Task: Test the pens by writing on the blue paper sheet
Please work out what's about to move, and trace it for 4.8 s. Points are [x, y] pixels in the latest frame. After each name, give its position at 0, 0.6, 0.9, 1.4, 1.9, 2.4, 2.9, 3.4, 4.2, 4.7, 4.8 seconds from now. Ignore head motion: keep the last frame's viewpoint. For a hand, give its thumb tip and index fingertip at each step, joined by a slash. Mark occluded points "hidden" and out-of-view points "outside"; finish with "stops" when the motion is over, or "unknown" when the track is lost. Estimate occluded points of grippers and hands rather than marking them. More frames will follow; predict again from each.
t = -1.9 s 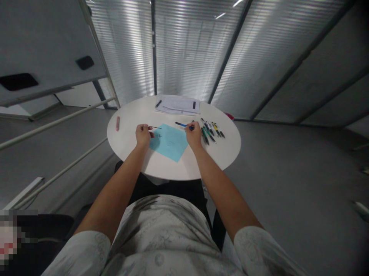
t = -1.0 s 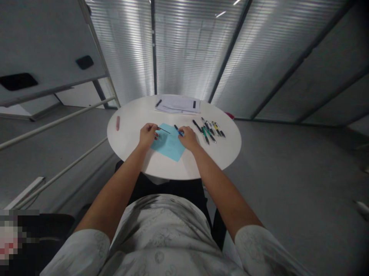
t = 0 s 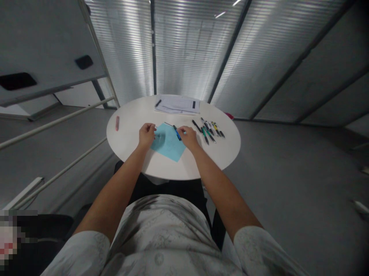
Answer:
blue pen with black grip: [177, 133] [178, 132] [177, 132] [177, 129] [181, 126] [177, 130] stops
thin dark pen refill: [171, 126] [167, 130] [165, 134] stops
right hand: [179, 130]/[177, 132] [177, 132]/[176, 134] [177, 138]/[176, 133] [185, 128]/[183, 125] [192, 123]/[189, 122] [184, 135]/[180, 133] [190, 130]/[187, 131] [189, 131]/[186, 132] [187, 131]/[185, 128] [181, 135]/[178, 130] [181, 135]/[178, 130]

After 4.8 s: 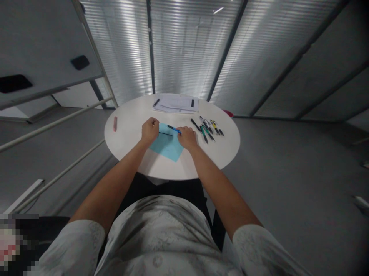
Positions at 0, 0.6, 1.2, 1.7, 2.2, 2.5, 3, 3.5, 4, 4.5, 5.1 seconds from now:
blue pen with black grip: [175, 130] [177, 129] [178, 129] [178, 127] [181, 123] [178, 125] [172, 127] [174, 131] stops
left hand: [156, 123]/[159, 124] [171, 132]/[172, 131] [169, 130]/[169, 133] [170, 127]/[171, 128] [167, 125]/[168, 125] [167, 130]/[169, 129] [165, 127]/[167, 127] stops
right hand: [179, 134]/[176, 129] [183, 133]/[179, 130] [185, 132]/[180, 130] [185, 131]/[180, 128] [186, 130]/[182, 123] [180, 128]/[180, 126] [176, 131]/[172, 125] [174, 133]/[173, 129] [173, 132]/[168, 125] stops

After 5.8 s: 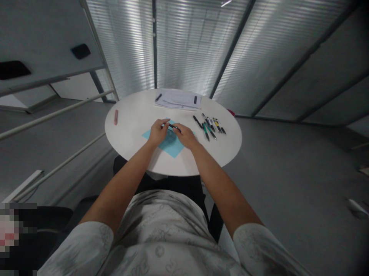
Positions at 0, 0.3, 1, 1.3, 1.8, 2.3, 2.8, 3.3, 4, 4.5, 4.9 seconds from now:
blue pen with black grip: [175, 127] [176, 126] [175, 131] [174, 135] [175, 132] [177, 130] [177, 128] stops
thin dark pen refill: hidden hidden [166, 128] [166, 128] [166, 128] [167, 128] [165, 120] [165, 119] [159, 117] [156, 117] [160, 118]
left hand: [168, 123]/[169, 120] [169, 124]/[168, 124] [151, 123]/[153, 117] [155, 127]/[154, 123] [156, 127]/[155, 126] [154, 127]/[155, 126] [171, 126]/[173, 127] [170, 124]/[169, 127] [164, 118]/[166, 122] [163, 116]/[165, 121] [165, 119]/[167, 124]
right hand: [173, 128]/[170, 126] [174, 128]/[171, 126] [174, 133]/[172, 129] [172, 137]/[167, 133] [178, 133]/[172, 130] [180, 130]/[177, 130] [178, 127]/[174, 126] [174, 130]/[172, 127] [172, 128]/[168, 121] stops

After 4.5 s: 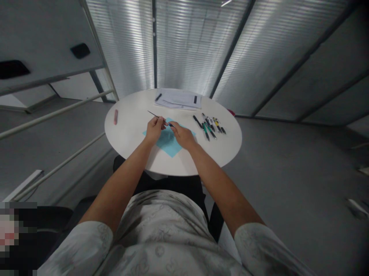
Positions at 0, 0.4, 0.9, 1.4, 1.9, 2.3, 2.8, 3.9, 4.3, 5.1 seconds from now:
blue pen with black grip: [174, 127] [174, 128] [179, 122] [180, 120] [178, 122] [177, 123] stops
left hand: [162, 115]/[165, 121] [165, 118]/[167, 123] [164, 127]/[166, 124] [162, 131]/[163, 130] [163, 130]/[164, 131] [163, 130]/[164, 130] [162, 131]/[164, 129] [160, 130]/[160, 128] [157, 129]/[157, 129] [162, 119]/[162, 120]
right hand: [171, 128]/[168, 123] [172, 128]/[168, 123] [179, 122]/[177, 120] [180, 122]/[178, 120] [177, 123]/[176, 122] [176, 124]/[175, 123] [175, 125]/[174, 123] [174, 125]/[173, 125] [174, 125]/[174, 125] [174, 126]/[170, 119]

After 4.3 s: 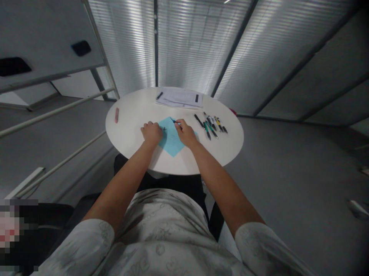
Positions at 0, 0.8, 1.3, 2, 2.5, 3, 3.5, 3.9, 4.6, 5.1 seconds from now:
left hand: [158, 128]/[158, 128] [163, 118]/[163, 119] [166, 117]/[164, 118] [167, 119]/[166, 120] [165, 117]/[164, 119] [166, 118]/[165, 120] [166, 118]/[164, 120] [167, 119]/[166, 120] stops

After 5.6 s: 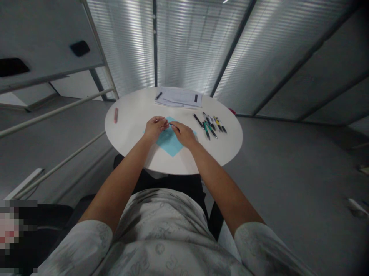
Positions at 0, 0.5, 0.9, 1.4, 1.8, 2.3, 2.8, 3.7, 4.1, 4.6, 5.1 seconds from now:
left hand: [167, 120]/[164, 119] [166, 120]/[163, 119] [168, 121]/[165, 120] [170, 123]/[166, 122] [170, 126]/[168, 124] [167, 126]/[168, 124] [169, 133]/[170, 128] [166, 121]/[165, 124] [166, 122]/[165, 121] [168, 122]/[167, 123] [169, 123]/[168, 125]

